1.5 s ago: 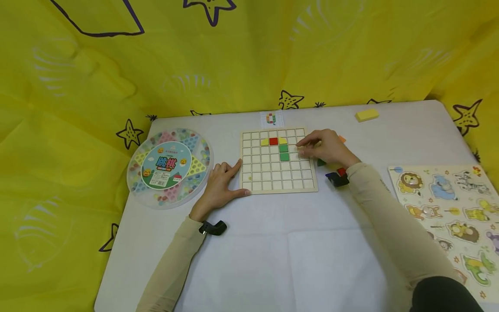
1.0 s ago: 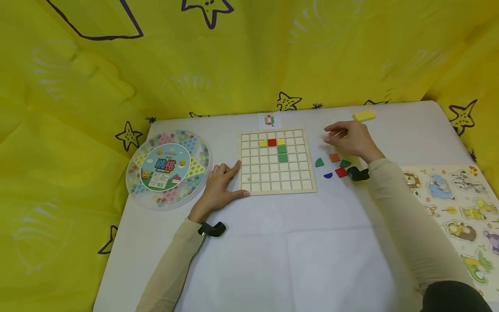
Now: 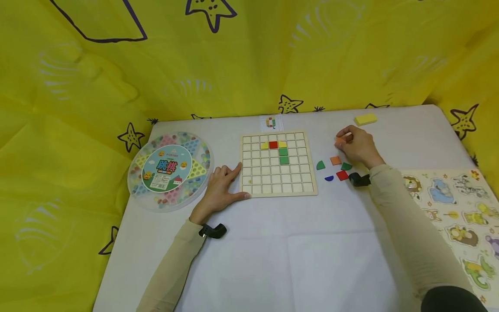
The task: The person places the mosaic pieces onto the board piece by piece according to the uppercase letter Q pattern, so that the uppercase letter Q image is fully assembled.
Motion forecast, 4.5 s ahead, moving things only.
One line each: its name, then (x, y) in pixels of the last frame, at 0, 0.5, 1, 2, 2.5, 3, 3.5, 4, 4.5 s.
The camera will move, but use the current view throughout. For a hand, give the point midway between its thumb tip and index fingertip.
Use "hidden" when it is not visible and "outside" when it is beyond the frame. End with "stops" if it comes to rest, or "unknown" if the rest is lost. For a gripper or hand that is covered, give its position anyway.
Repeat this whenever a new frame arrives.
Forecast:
orange square tile: (340, 141) (322, 140) (305, 140) (276, 144) (268, 151) (265, 152) stops
right hand: (341, 140) (326, 141) (309, 140) (281, 144) (273, 150) (270, 153) (270, 152) (269, 153) (284, 150)

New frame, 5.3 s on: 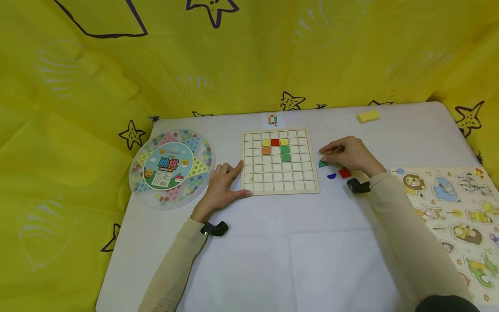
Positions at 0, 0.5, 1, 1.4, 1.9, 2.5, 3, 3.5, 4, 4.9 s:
orange square tile: (338, 158) (338, 158) (338, 159) (332, 151) (308, 150) (290, 150) (278, 155) (271, 158) (268, 158) (266, 159)
right hand: (326, 156) (339, 158) (342, 159) (334, 148) (313, 150) (295, 150) (284, 155) (277, 158) (273, 159) (272, 158)

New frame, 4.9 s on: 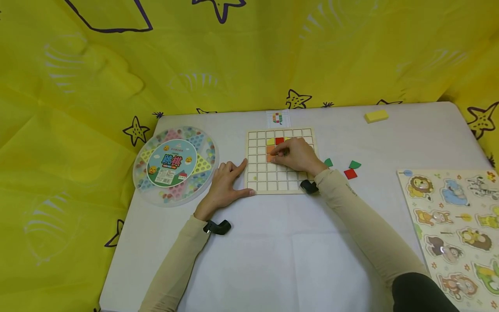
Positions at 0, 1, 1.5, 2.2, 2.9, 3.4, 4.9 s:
green quarter-circle tile: (328, 162) (328, 162) (328, 164) (327, 163) (327, 162) (326, 157) (283, 161)
right hand: (276, 157) (315, 153) (333, 160) (331, 164) (334, 165) (334, 157) (290, 163)

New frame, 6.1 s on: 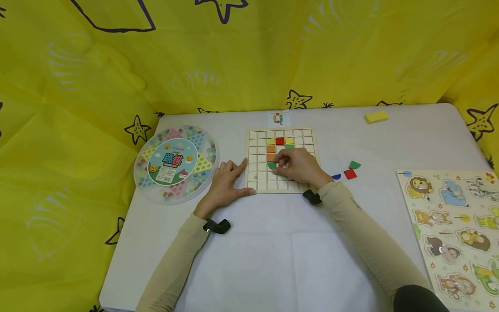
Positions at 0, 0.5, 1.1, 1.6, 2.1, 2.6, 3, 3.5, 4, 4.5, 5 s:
red square tile: (350, 174) (350, 174) (350, 174) (350, 174) (350, 174) (346, 172) (342, 171) (330, 157) (303, 158) (287, 161) (282, 166)
right hand: (278, 168) (278, 168) (279, 167) (314, 157) (354, 167) (352, 173) (350, 172) (334, 154) (309, 158) (293, 163) (289, 168)

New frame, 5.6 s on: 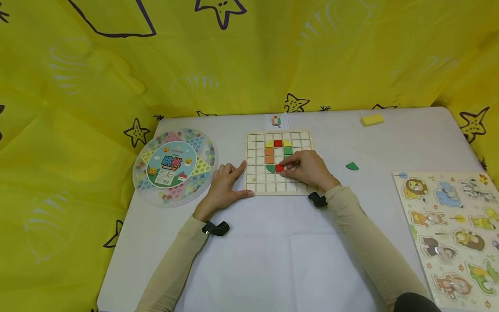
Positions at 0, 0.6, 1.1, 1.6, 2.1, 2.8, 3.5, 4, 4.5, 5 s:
green quarter-circle tile: (352, 166) (351, 166) (351, 166) (347, 162) (322, 162) (296, 168) (289, 168) stops
right hand: (286, 170) (332, 160) (357, 165) (351, 162) (325, 163) (300, 169) (294, 167) (293, 167) (301, 166) (337, 174)

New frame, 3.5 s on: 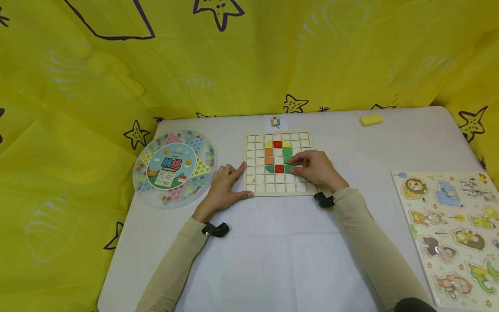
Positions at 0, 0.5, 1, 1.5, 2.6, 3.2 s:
blue semicircle tile: hidden hidden hidden (330, 178) (326, 172) (316, 168)
right hand: (294, 168) (293, 168) (300, 166) (337, 175) (333, 175) (322, 170)

